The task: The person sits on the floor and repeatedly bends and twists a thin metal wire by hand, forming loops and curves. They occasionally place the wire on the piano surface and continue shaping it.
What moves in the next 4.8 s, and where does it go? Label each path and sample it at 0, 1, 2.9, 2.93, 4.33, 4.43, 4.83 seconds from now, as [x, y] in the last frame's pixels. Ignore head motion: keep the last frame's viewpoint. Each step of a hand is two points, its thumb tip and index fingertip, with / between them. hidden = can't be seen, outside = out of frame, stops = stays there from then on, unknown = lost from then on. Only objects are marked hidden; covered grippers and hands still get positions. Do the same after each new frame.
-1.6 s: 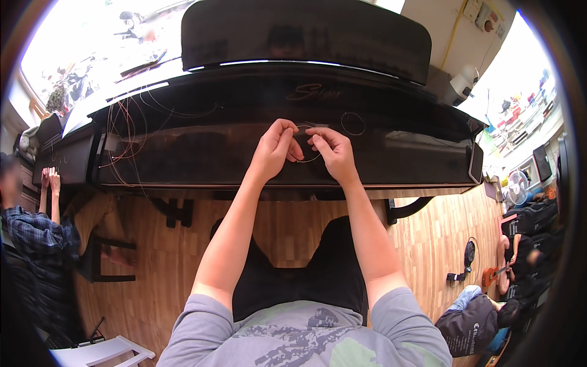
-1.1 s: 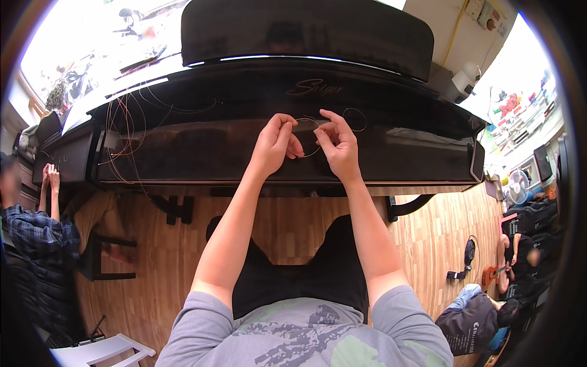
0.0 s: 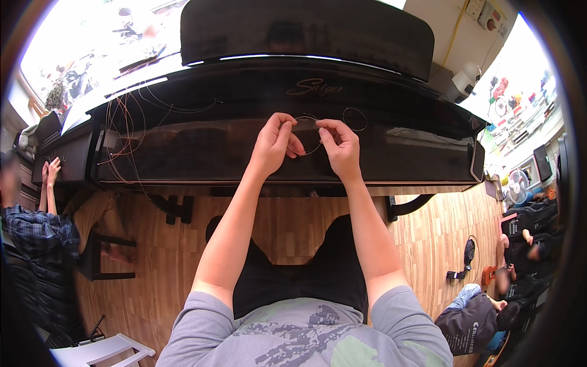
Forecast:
thin metal wire: [306, 137] [307, 137] [314, 209] [314, 209] [312, 218] [312, 219] [306, 219]
left hand: [288, 123]/[295, 124] [290, 123]/[297, 124] [299, 199]/[307, 194] [299, 199]/[307, 194] [305, 215]/[308, 201] [305, 211]/[304, 205] [308, 214]/[291, 214]
right hand: [322, 130]/[319, 124] [318, 135]/[312, 123] [302, 229]/[306, 220] [302, 229]/[308, 220] [331, 210]/[324, 211] stops

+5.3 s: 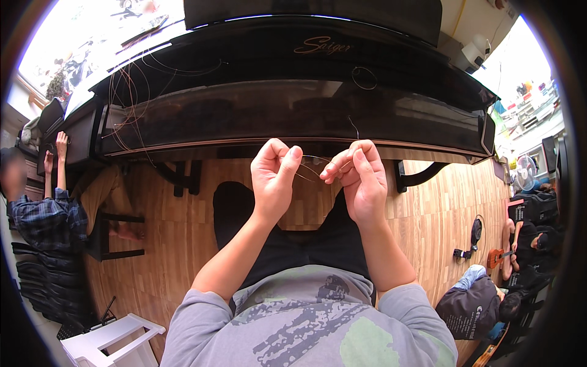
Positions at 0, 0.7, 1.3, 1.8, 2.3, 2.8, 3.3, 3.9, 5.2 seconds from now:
thin metal wire: [314, 168] [312, 163] [317, 174] [318, 180] [320, 179] [319, 169] [311, 172] [322, 171] [326, 177]
left hand: [295, 150]/[288, 163] [291, 145]/[290, 162] [298, 177]/[306, 152] [312, 176]/[321, 165] [313, 184]/[322, 181] [319, 192]/[316, 167] [288, 163]/[288, 158] [309, 171]/[313, 147] [310, 169]/[318, 175]
right hand: [360, 150]/[351, 155] [347, 163]/[341, 166] [350, 148]/[344, 154] [351, 144]/[346, 151] [350, 137]/[344, 147] [347, 138]/[341, 146] [349, 138]/[343, 147] [359, 139]/[351, 144] [352, 138]/[348, 144]

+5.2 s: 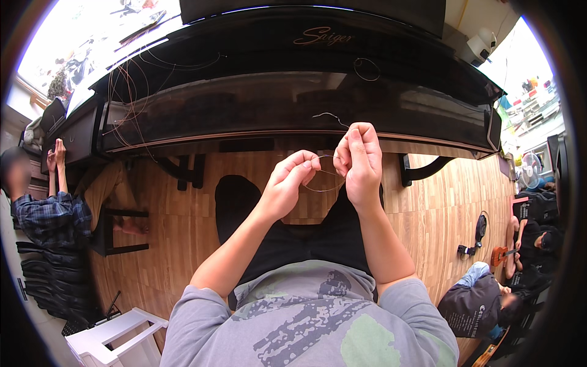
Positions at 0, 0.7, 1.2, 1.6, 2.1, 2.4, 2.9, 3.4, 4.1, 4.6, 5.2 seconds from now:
thin metal wire: [326, 171] [326, 172] [332, 174] [334, 176] [333, 169] [330, 168] [318, 155] [317, 156] [307, 161] [320, 172] [312, 174]
left hand: [310, 162]/[318, 169] [325, 189]/[306, 179] [325, 197]/[323, 163] [330, 193]/[325, 171] [314, 180]/[315, 176] [312, 180]/[312, 184] [298, 164]/[303, 178] [314, 188]/[308, 189] [308, 189]/[302, 186] [311, 165]/[303, 145] [292, 141]/[306, 135]
right hand: [352, 131]/[349, 137] [360, 128]/[352, 133] [366, 130]/[360, 134] [369, 141]/[363, 144] [369, 131]/[362, 136] [360, 123]/[353, 126] [341, 178]/[342, 172] [348, 166]/[345, 154] [310, 173]/[319, 151] [338, 154]/[323, 139] [320, 176]/[316, 166]

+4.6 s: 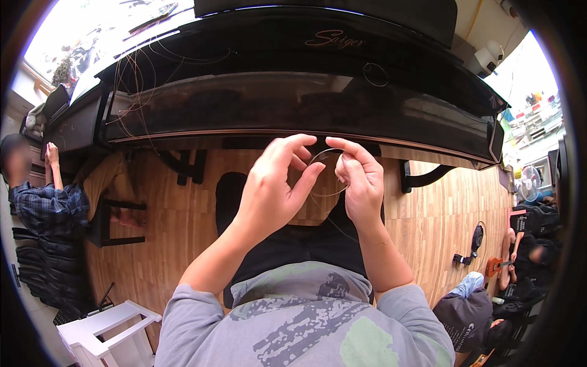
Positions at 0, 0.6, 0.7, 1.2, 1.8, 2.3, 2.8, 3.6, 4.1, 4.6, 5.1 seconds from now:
thin metal wire: [327, 173] [319, 175] [319, 175] [322, 168] [330, 178] [329, 177] [307, 181] [304, 173] [314, 172] [315, 168] [310, 149]
left hand: [318, 166]/[312, 146] [302, 141]/[315, 136] [305, 145]/[316, 137] [311, 155]/[318, 133] [312, 160]/[321, 150] [300, 139]/[311, 142] [280, 124]/[292, 124] [290, 129]/[301, 124] [313, 172]/[322, 161] [316, 151]/[315, 137] [293, 130]/[301, 128]
right hand: [344, 157]/[331, 141] [327, 178]/[323, 167] [326, 183]/[324, 171] [337, 179]/[331, 161] [352, 164]/[329, 158] [362, 161]/[337, 158] [395, 160]/[380, 154] [357, 178]/[352, 168] [351, 181]/[343, 173] [326, 185]/[324, 168] [325, 174]/[318, 163]

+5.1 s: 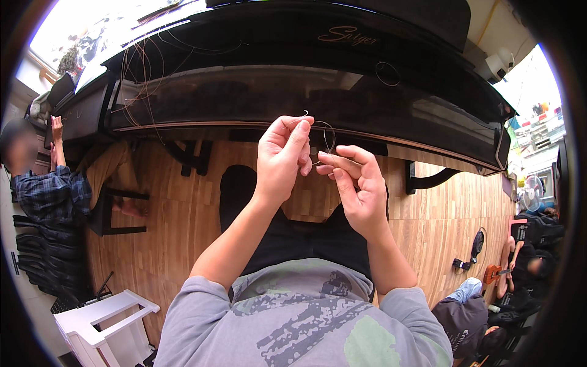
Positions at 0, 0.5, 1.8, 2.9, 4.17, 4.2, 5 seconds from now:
thin metal wire: [321, 144] [332, 156] [327, 148] [319, 163] [318, 161] [318, 160] [322, 163]
left hand: [304, 124]/[312, 122] [319, 137]/[327, 137] [298, 124]/[304, 112] [313, 153]/[338, 150] [301, 143]/[311, 149] [299, 142]/[310, 148] [294, 145]/[308, 150]
right hand: [335, 169]/[329, 158] [335, 153]/[341, 148] [336, 159]/[330, 145] [334, 159]/[328, 138] [341, 162]/[338, 136] [342, 161]/[339, 135] [354, 153]/[342, 134]

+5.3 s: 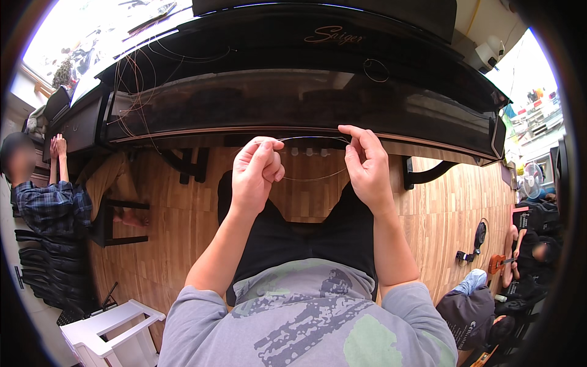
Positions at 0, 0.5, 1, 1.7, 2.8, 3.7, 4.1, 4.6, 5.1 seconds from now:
thin metal wire: [310, 159] [304, 154] [307, 147] [308, 158] [300, 188] [280, 163] [255, 137] [231, 145] [226, 142]
left hand: [266, 143]/[280, 147] [250, 140]/[262, 141] [266, 144]/[279, 146] [297, 169]/[295, 165] [289, 147]/[310, 159] [267, 124]/[308, 151] [214, 139]/[246, 146] [200, 160]/[211, 169] [189, 162]/[200, 171]
right hand: [350, 148]/[342, 130] [346, 146]/[342, 133] [336, 150]/[326, 141] [337, 153]/[325, 141] [331, 174]/[320, 166] [332, 123]/[320, 119] [324, 121]/[320, 128] [299, 118]/[303, 125] [295, 113]/[311, 117]

